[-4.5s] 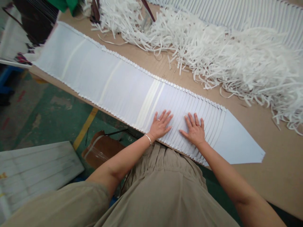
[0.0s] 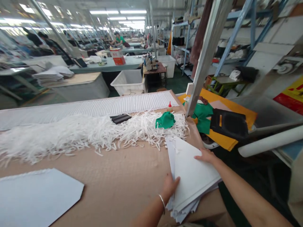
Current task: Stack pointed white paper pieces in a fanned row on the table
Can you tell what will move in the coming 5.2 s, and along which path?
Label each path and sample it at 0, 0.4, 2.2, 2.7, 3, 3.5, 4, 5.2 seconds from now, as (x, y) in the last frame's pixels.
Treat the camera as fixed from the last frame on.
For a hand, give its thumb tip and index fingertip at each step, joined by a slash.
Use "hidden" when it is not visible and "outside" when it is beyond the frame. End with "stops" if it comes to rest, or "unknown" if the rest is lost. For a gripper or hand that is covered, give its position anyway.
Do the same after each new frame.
stack of cream-white pointed paper pieces: (192, 173) (194, 172) hidden hidden outside (100, 218) (107, 205) (101, 205)
right hand: (195, 157)/(199, 150) (196, 159)/(194, 154) unknown

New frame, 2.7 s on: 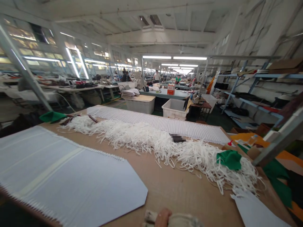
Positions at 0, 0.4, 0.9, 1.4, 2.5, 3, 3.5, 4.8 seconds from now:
stack of cream-white pointed paper pieces: hidden outside outside (192, 224) (180, 220) (177, 213) (181, 217) (116, 199)

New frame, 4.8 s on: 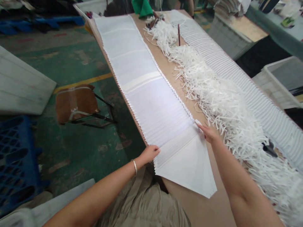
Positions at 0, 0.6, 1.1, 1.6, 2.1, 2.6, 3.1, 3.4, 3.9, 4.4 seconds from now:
stack of cream-white pointed paper pieces: (186, 159) (187, 156) (188, 157) (188, 158) (190, 161) (192, 163) (194, 162) (195, 163) (196, 167) (199, 172)
left hand: (160, 151)/(159, 154) (160, 150)/(158, 152) (161, 150)/(157, 152) (161, 148)/(158, 152) (173, 150)/(178, 141) (174, 150)/(178, 140) (172, 141)/(180, 137) stops

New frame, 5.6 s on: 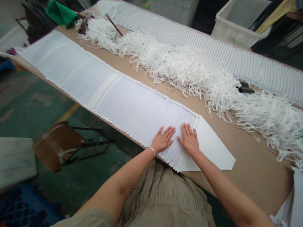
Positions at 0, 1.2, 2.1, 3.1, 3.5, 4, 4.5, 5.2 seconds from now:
stack of cream-white pointed paper pieces: (201, 145) (206, 149) (210, 149) stops
stack of bluish-white pointed paper pieces: (294, 203) (294, 203) (294, 203) (294, 203) (294, 203) (294, 203) outside outside
right hand: (178, 136)/(180, 125) (201, 149)/(206, 138) (189, 140)/(192, 129) (171, 139)/(172, 127) (201, 143)/(207, 133) (235, 181)/(243, 171) outside outside

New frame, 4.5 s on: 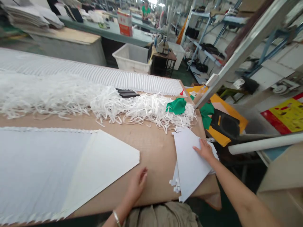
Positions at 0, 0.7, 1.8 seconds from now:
stack of bluish-white pointed paper pieces: (192, 161) (204, 156) (196, 160)
left hand: (146, 174)/(147, 168) (190, 157)/(183, 150) (56, 170)/(30, 174)
right hand: (195, 146)/(199, 139) (200, 142)/(199, 137) (197, 148)/(197, 144)

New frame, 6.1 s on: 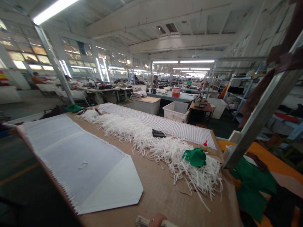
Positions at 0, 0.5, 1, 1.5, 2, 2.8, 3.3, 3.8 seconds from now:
stack of bluish-white pointed paper pieces: hidden (183, 222) outside outside outside (177, 221) outside outside

